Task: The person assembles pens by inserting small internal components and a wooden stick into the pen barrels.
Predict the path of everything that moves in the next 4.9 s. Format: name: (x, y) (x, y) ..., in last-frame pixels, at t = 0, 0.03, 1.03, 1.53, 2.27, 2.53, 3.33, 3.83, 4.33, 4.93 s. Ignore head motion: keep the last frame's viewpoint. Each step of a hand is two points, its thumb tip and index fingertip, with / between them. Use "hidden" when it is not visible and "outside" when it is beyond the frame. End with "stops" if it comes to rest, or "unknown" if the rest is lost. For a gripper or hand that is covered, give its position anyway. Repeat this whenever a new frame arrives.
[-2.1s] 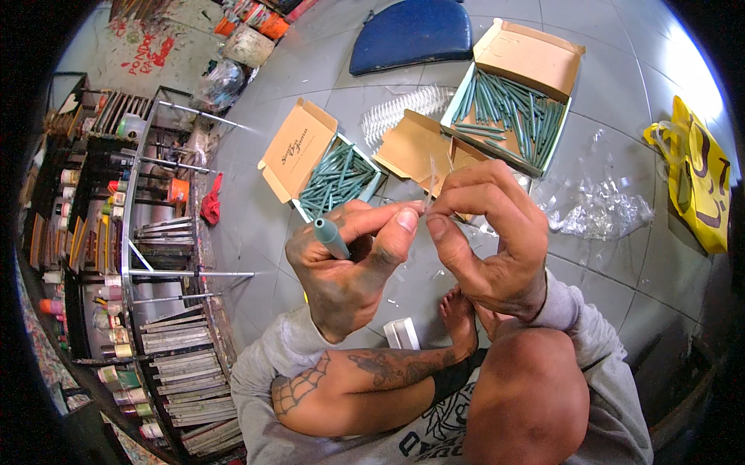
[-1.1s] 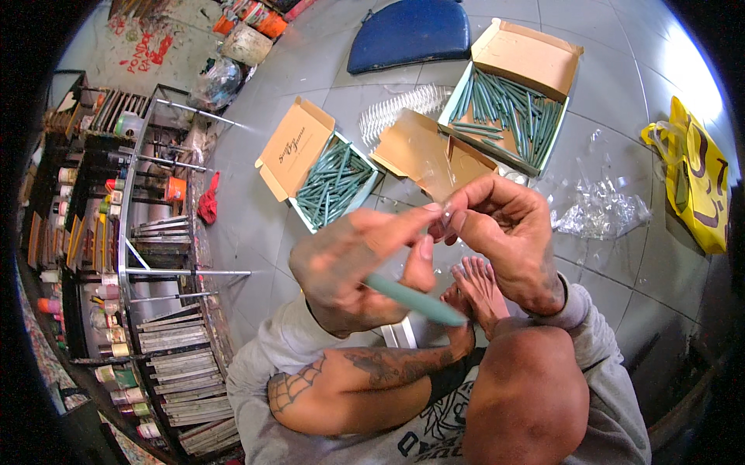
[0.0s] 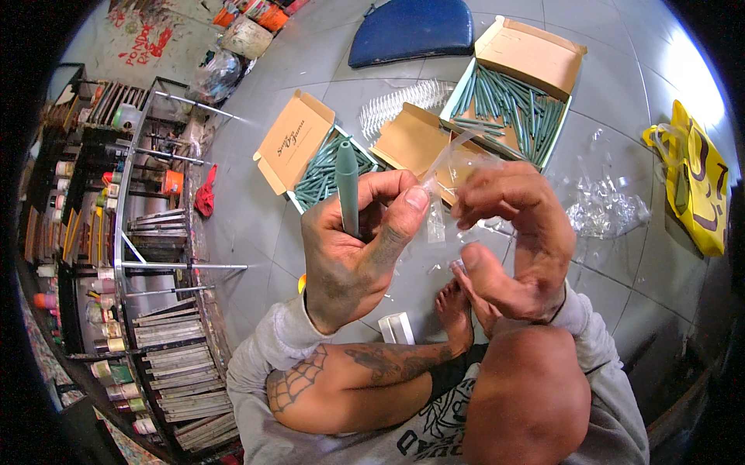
teal pen barrel: (348, 189) (348, 189) (323, 212) (335, 270) (322, 261) (324, 262) (352, 226) (373, 229) (395, 227) (371, 199)
clear plastic sleeve: (443, 157) (442, 157) (446, 176) (433, 207) (433, 221) (427, 223) (441, 231) (454, 213) (451, 218) (455, 209)
left hand: (417, 197)/(418, 190) (417, 198)/(417, 191) (430, 240)/(419, 188) (426, 249)/(404, 173) (411, 262)/(384, 175) (411, 262)/(384, 178) (429, 253)/(419, 217) (442, 243)/(440, 204) (440, 231)/(434, 208) (437, 227)/(429, 208)
right hand: (466, 251)/(479, 200) (465, 249)/(476, 199) (463, 244)/(464, 221) (463, 245)/(462, 231) (450, 246)/(447, 238) (450, 249)/(446, 238) (455, 234)/(469, 221) (469, 214)/(479, 208) (464, 224)/(481, 218) (476, 218)/(469, 201)

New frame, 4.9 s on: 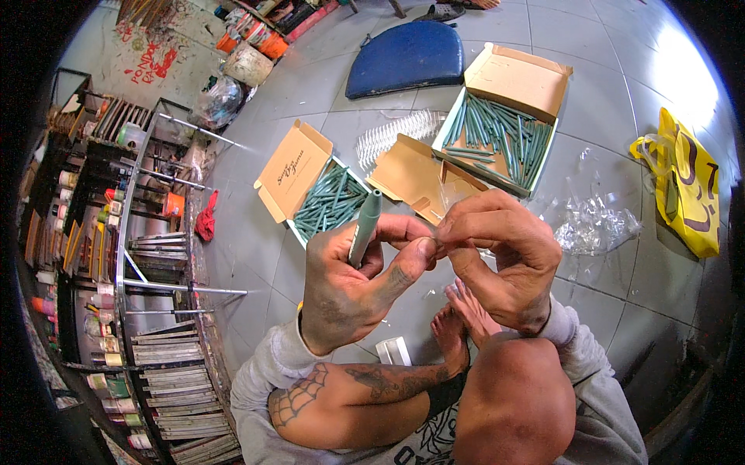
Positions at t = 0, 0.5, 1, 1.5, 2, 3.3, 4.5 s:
teal pen barrel: (364, 228) (395, 284) (353, 277) (375, 271) (370, 299) (382, 324) (268, 279)
clear plastic sleeve: (439, 236) (426, 222) (420, 234) (409, 251) (402, 263) (410, 269) (346, 262)
left hand: (423, 252)/(417, 235) (425, 252)/(420, 232) (421, 254)/(411, 223) (424, 259)/(414, 240) (416, 262)/(415, 244) (416, 265)/(416, 243) (338, 257)/(340, 247)
right hand: (459, 243)/(451, 228) (440, 258)/(440, 230) (444, 256)/(435, 241) (446, 254)/(441, 248) (437, 281)/(435, 263) (441, 273)/(438, 258) (513, 231)/(514, 216)

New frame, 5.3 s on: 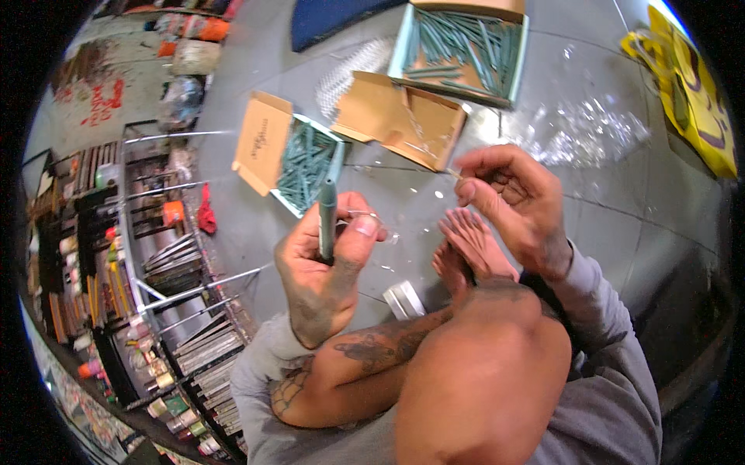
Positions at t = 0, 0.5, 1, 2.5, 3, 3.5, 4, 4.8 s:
teal pen barrel: (328, 219) (271, 252) (273, 249) (275, 248) (273, 253) (272, 254) (272, 254) (267, 257)
clear plastic sleeve: (368, 221) (334, 227) stops
thin gold-tipped stick: (456, 176) (403, 220) hidden (398, 233) stops
left hand: (369, 222)/(371, 214) (336, 232)/(336, 222) (336, 233)/(335, 217) (340, 234)/(336, 215) (338, 235)/(335, 217) (340, 236)/(334, 218) (341, 236)/(334, 220) (334, 240)/(330, 226)
right hand: (470, 191)/(466, 171) (385, 235)/(382, 214) unknown

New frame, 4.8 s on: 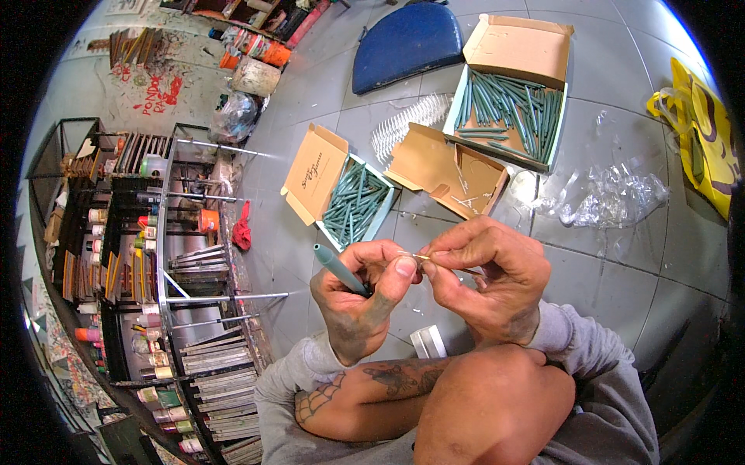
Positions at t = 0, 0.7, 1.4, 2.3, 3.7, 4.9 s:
teal pen barrel: (341, 271) (349, 292) (348, 297) stops
clear plastic sleeve: (404, 257) (388, 270) (391, 271) (392, 272) (394, 272) (398, 271)
thin gold-tipped stick: (456, 267) (446, 275) stops
left hand: (403, 264)/(399, 254) (403, 269)/(399, 260) (404, 267)/(401, 265) (405, 267)/(402, 262) (406, 273)/(402, 265) (406, 276)/(407, 271)
right hand: (431, 270)/(440, 260) (431, 285)/(437, 272) stops

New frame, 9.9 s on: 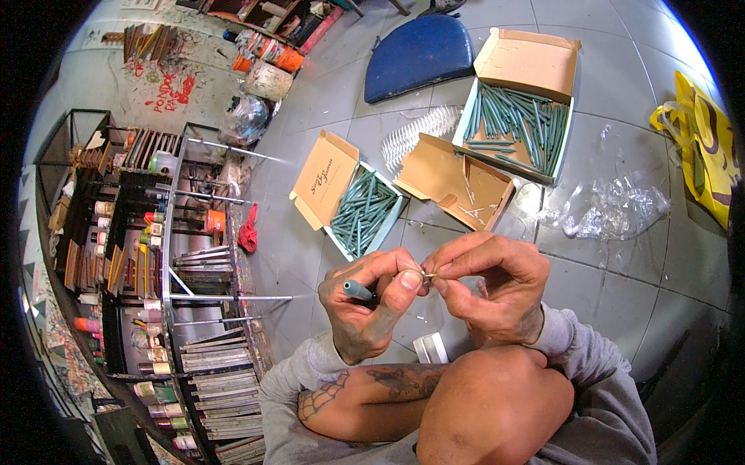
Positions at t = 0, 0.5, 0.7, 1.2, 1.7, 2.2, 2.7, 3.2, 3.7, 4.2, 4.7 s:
teal pen barrel: (357, 291) (355, 297) (326, 304) (288, 325) (294, 329) (298, 330) (301, 334) (310, 344) (318, 351) (335, 364) (333, 360)
clear plastic sleeve: (409, 270) (407, 270) (377, 267) (328, 276) (334, 279) (337, 279) (340, 282) (346, 288) (345, 296) (358, 306) (356, 306)
thin gold-tipped stick: (455, 276) (456, 274) (458, 266) (388, 282) (393, 285) (393, 284) (395, 284) (398, 283) (403, 278) (410, 286) (416, 287)
left hand: (413, 271)/(413, 278) (409, 271)/(409, 271) (386, 268)/(385, 260) (336, 274)/(335, 264) (343, 279)/(338, 263) (348, 280)/(341, 262) (349, 281)/(339, 262) (350, 284)/(342, 266) (360, 293)/(348, 274) (366, 297)/(356, 284) (371, 301)/(357, 276)
right hand: (443, 287)/(445, 271) (443, 285)/(446, 269) (437, 275)/(445, 258) (367, 285)/(366, 273) (369, 286)/(371, 275) (373, 282)/(376, 276) (370, 286)/(375, 273) (372, 289)/(373, 269) (386, 290)/(387, 269) (397, 296)/(391, 279) (397, 298)/(392, 278)

